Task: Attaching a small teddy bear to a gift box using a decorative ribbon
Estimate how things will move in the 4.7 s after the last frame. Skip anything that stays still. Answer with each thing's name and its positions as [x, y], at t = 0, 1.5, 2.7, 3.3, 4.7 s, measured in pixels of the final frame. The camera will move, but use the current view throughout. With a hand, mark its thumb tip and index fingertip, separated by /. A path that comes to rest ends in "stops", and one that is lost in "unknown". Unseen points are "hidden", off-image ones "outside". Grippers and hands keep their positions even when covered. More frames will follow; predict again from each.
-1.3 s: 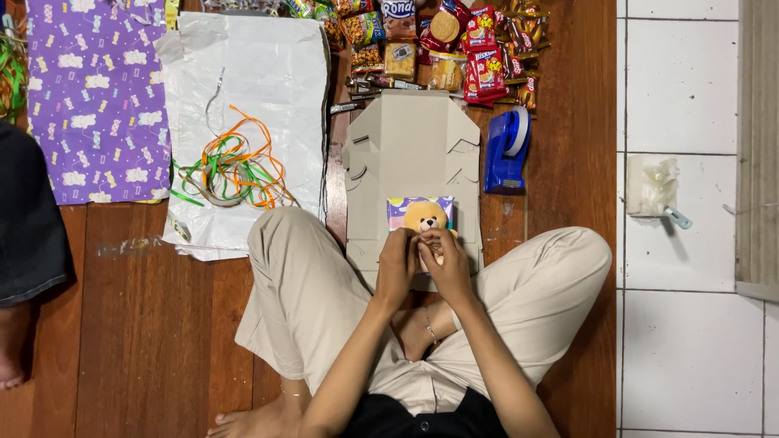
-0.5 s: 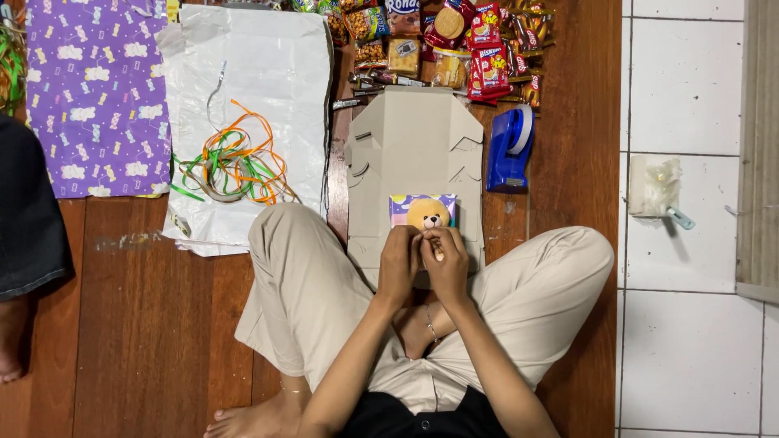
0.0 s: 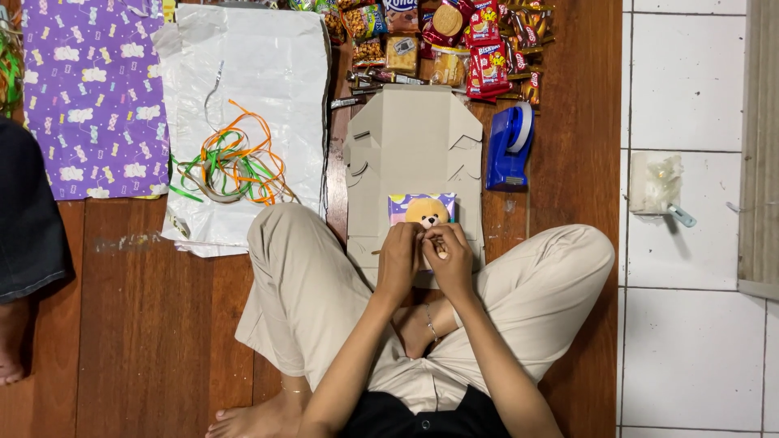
left hand: [420, 235]/[421, 236] [421, 236]/[420, 237] [392, 247]/[396, 241] [395, 274]/[393, 279] [398, 226]/[384, 210]
right hand: [426, 239]/[427, 238] [432, 232]/[441, 226] [451, 253]/[450, 241] [459, 268]/[448, 262] [451, 236]/[451, 223]

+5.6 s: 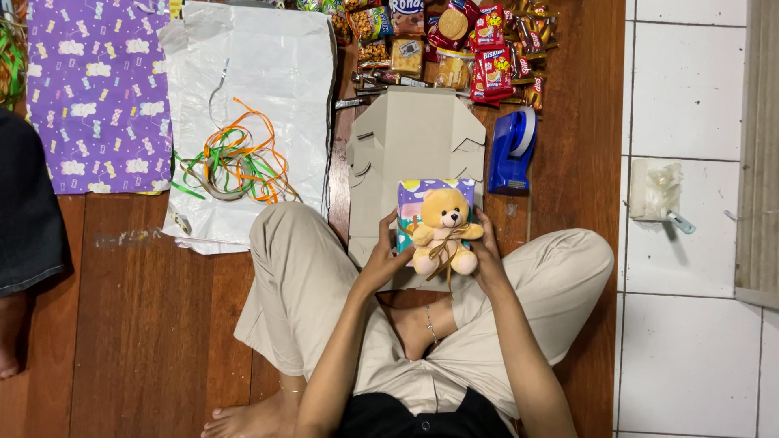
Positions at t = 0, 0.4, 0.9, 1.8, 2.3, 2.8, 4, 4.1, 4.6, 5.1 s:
small tan teddy bear: [444, 231] [446, 229] [446, 237] [442, 238] [417, 218] [417, 214] [425, 222] stops
purple patterned gift box: [436, 220] [433, 222] [425, 220] [416, 212] [412, 209] [423, 217] stops
thin gold ribbon: [448, 238] [448, 238] [448, 238] [448, 238] [448, 238] [420, 222] [423, 215] [431, 216] [432, 223] [431, 227]
left hand: [420, 244]/[398, 209] [422, 244]/[395, 210] [423, 243]/[388, 213] [420, 235]/[390, 201] [386, 235]/[381, 216] [418, 250]/[404, 244] [351, 214]/[362, 220] [362, 216]/[366, 197] [421, 238]/[416, 229] [421, 242]/[413, 235]
right hand: [466, 234]/[475, 207] [467, 229]/[467, 211] [456, 214]/[449, 197] [412, 216]/[404, 210] [452, 235]/[446, 227] [424, 233]/[431, 233] [496, 202]/[483, 205] [482, 207]/[467, 199] [431, 236]/[436, 230] [444, 230]/[442, 218]

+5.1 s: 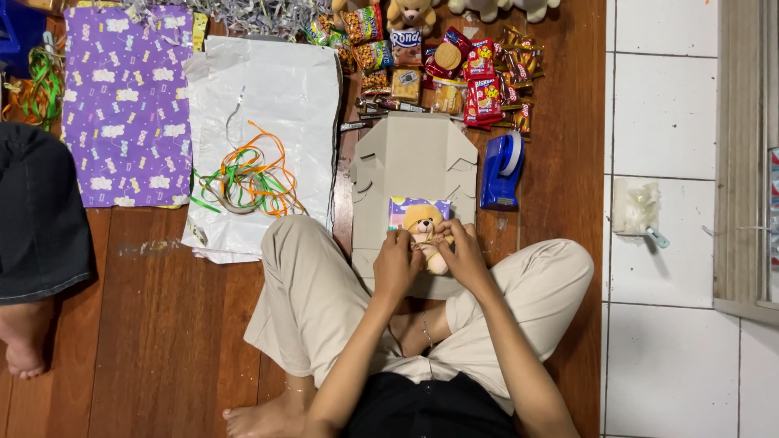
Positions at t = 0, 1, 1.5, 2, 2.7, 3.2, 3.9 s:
small tan teddy bear: [424, 237] [402, 236] [417, 239] stops
left hand: [418, 254]/[411, 247] [325, 224]/[343, 225] [391, 235]/[397, 227] [357, 230]/[372, 234] [365, 232]/[375, 239] [369, 248]/[389, 252] [429, 255]/[436, 249]
right hand: [439, 243]/[437, 232] [508, 224]/[507, 215] [443, 239]/[443, 237] [476, 238]/[465, 231] [475, 246]/[460, 240] [492, 260]/[477, 243] [443, 249]/[448, 222]

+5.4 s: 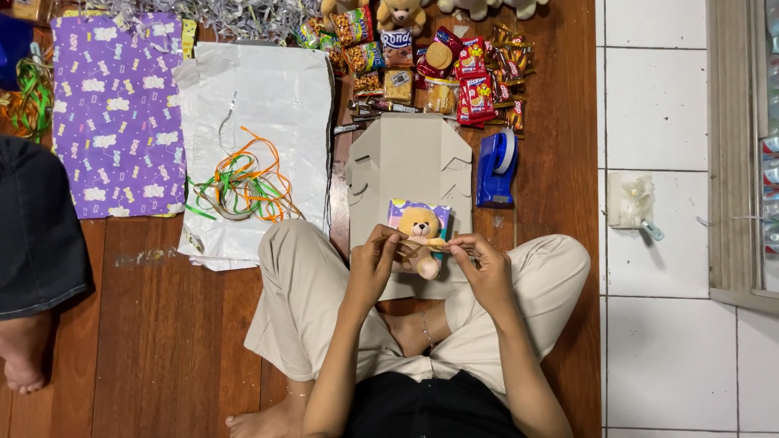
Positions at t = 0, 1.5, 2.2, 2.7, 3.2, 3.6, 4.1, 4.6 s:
thin gold ribbon: [426, 246] [411, 246] [409, 247] [414, 248] [417, 249] [419, 245] stops
left hand: [399, 236]/[409, 240] [364, 226]/[377, 242] [346, 229]/[359, 238] [326, 231]/[337, 236] [396, 250]/[392, 242] [417, 252]/[403, 236] [404, 245]/[404, 235] [400, 243]/[402, 241]
right hand: [456, 247]/[450, 244] [474, 241]/[468, 242] [471, 250]/[468, 253] [511, 260]/[508, 258] [442, 257]/[441, 247] [426, 253]/[429, 247] [421, 253]/[423, 248] [427, 246]/[427, 247]

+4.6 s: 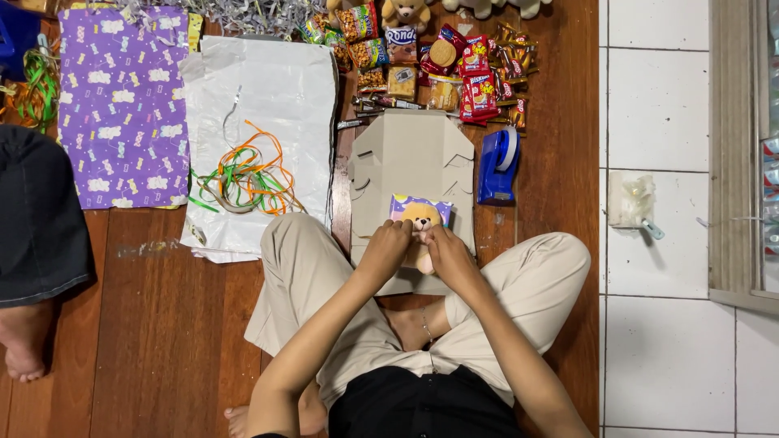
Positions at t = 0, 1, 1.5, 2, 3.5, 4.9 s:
left hand: [401, 238]/[404, 236] [406, 247]/[393, 258] [408, 254]/[402, 256] [408, 253]/[406, 251] [405, 253]/[392, 265] [408, 253]/[403, 258]

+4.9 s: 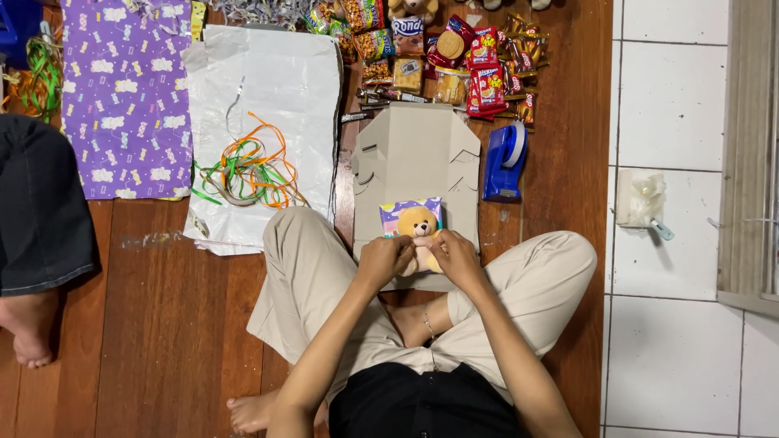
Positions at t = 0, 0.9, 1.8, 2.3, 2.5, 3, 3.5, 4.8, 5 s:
thin gold ribbon: [421, 246] [420, 245] [419, 240] [418, 236] [418, 233] [413, 232] [414, 237] stops
left hand: [411, 249]/[406, 254] [412, 246]/[403, 256] [402, 229]/[409, 239] [411, 241]/[419, 238] [413, 241]/[426, 222] [410, 238]/[412, 223] [412, 240]/[415, 234] [413, 238]/[414, 241] [413, 242]/[415, 243]
right hand: [430, 245]/[435, 248] [436, 236]/[438, 243] [428, 239]/[424, 232] [423, 242]/[421, 233] [423, 241]/[426, 230] [420, 242]/[424, 227] [420, 240]/[417, 233] [416, 247]/[414, 243] [418, 246]/[417, 243]

